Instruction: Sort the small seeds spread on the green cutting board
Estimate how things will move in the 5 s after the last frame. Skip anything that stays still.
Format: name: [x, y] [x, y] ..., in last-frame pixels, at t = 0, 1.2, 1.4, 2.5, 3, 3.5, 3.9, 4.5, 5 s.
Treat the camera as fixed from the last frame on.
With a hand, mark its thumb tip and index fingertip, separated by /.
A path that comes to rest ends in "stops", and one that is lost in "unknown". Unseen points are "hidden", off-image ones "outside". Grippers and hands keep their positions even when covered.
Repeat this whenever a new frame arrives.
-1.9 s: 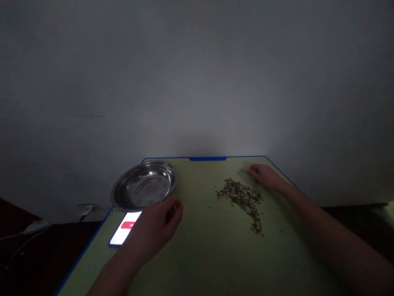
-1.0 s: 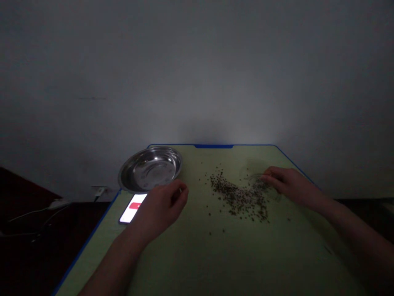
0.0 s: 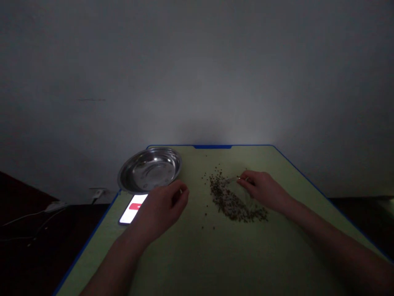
clear plastic protractor: [238, 187] [230, 192] [234, 192] [240, 202] [244, 199] [236, 202] [236, 213] [247, 214] [256, 223]
pile of small mixed seeds: [234, 204] [233, 206] [235, 206] [235, 196] [234, 196] [230, 189] [231, 194] stops
left hand: [187, 193]/[184, 199] [187, 194]/[185, 200] [187, 194]/[184, 200] [199, 203]/[193, 214] unknown
right hand: [238, 180]/[243, 188] [232, 183]/[235, 190] [233, 184]/[237, 190] [239, 195]/[239, 200] [244, 191]/[245, 194] [236, 197]/[235, 200] [235, 206]/[234, 211] [241, 206]/[246, 214] [249, 214]/[259, 222]

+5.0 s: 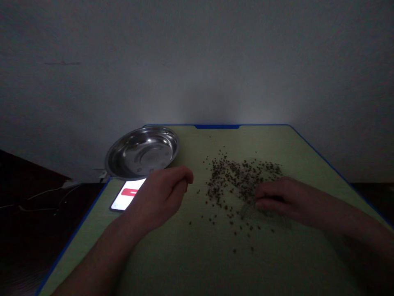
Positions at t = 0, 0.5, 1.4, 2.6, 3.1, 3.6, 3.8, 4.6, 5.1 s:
clear plastic protractor: [263, 214] [264, 218] [247, 210] [245, 214] [244, 208] [241, 206] [235, 209] [236, 207] [234, 211]
left hand: [182, 182]/[189, 188] [182, 182]/[190, 188] [185, 185]/[191, 189] [187, 187]/[195, 190] [187, 188]/[196, 191] stops
right hand: [256, 204]/[267, 213] [254, 207]/[263, 216] [241, 199]/[245, 207] [239, 203]/[249, 215] [237, 198]/[242, 209] [237, 192]/[240, 200] [230, 196]/[235, 205] [231, 196]/[235, 203] [230, 199]/[233, 207]

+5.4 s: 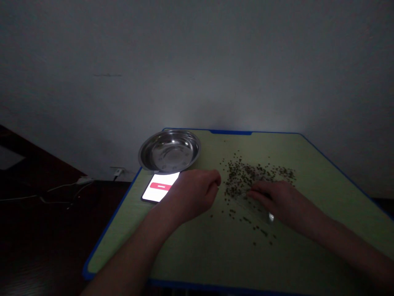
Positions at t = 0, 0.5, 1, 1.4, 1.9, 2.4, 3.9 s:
clear plastic protractor: [252, 205] [252, 207] [246, 202] [233, 210] [222, 209] [267, 203] [266, 215]
pile of small mixed seeds: [251, 177] [251, 177] [252, 175] [255, 173] [260, 175] [257, 177] [256, 179]
left hand: [212, 185]/[218, 188] [212, 185]/[217, 189] [213, 184]/[218, 188] [212, 183]/[217, 187] [207, 177]/[211, 181] [209, 178]/[212, 182] [209, 179]/[214, 184]
right hand: [248, 192]/[251, 201] [247, 195]/[250, 203] [241, 190]/[243, 196] [228, 200]/[231, 202] [213, 203]/[215, 202] [262, 194]/[265, 201] [264, 200]/[265, 210]

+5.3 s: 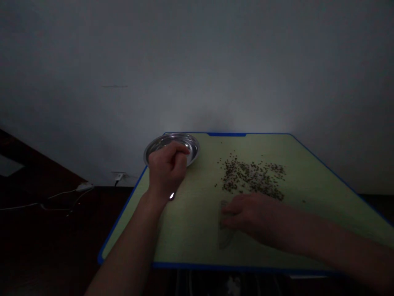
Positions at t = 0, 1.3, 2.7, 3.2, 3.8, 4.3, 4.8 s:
clear plastic protractor: [226, 224] [235, 227] [254, 239] [236, 257] [328, 194] [299, 220] [253, 227]
left hand: [179, 155]/[190, 156] [190, 159]/[198, 162] [193, 161]/[200, 163] [193, 161]/[201, 163] [196, 161]/[201, 164] [198, 161]/[202, 164] [198, 163]/[205, 166]
right hand: [233, 223]/[228, 233] [234, 219]/[223, 221] [255, 230]/[243, 233] [236, 249]/[232, 260] [331, 190]/[320, 188] [304, 215]/[291, 209] [259, 222]/[246, 214]

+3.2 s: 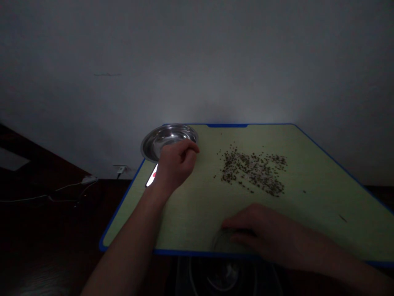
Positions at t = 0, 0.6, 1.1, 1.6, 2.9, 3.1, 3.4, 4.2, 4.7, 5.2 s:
clear plastic protractor: [233, 245] [330, 184] [299, 211] [251, 217] [240, 162] [249, 155] [251, 137] [220, 157] [235, 161] [264, 191]
pile of small mixed seeds: [253, 171] [253, 171] [253, 171] [253, 171] [252, 173] [259, 172] [261, 168] [257, 171] [256, 181] [256, 167]
right hand: [234, 238]/[229, 248] [334, 180]/[322, 179] [304, 205]/[291, 199] [257, 212]/[244, 205] [242, 158]/[239, 161] [250, 152]/[248, 155] [251, 133]/[251, 138] [218, 154]/[216, 157] [236, 155]/[234, 159] [263, 185]/[257, 189]

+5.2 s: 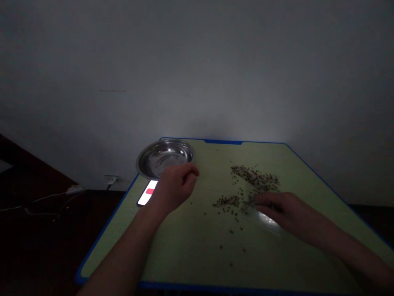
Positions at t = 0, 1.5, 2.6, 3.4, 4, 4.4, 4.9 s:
clear plastic protractor: [260, 214] [232, 274] [255, 213] [244, 223] [247, 224] [242, 224] [241, 221]
right hand: [259, 206]/[253, 210] [232, 263]/[221, 267] [252, 200]/[246, 203] [244, 213]/[239, 217] [246, 213]/[240, 221] [242, 214]/[236, 220] [239, 210]/[235, 214]

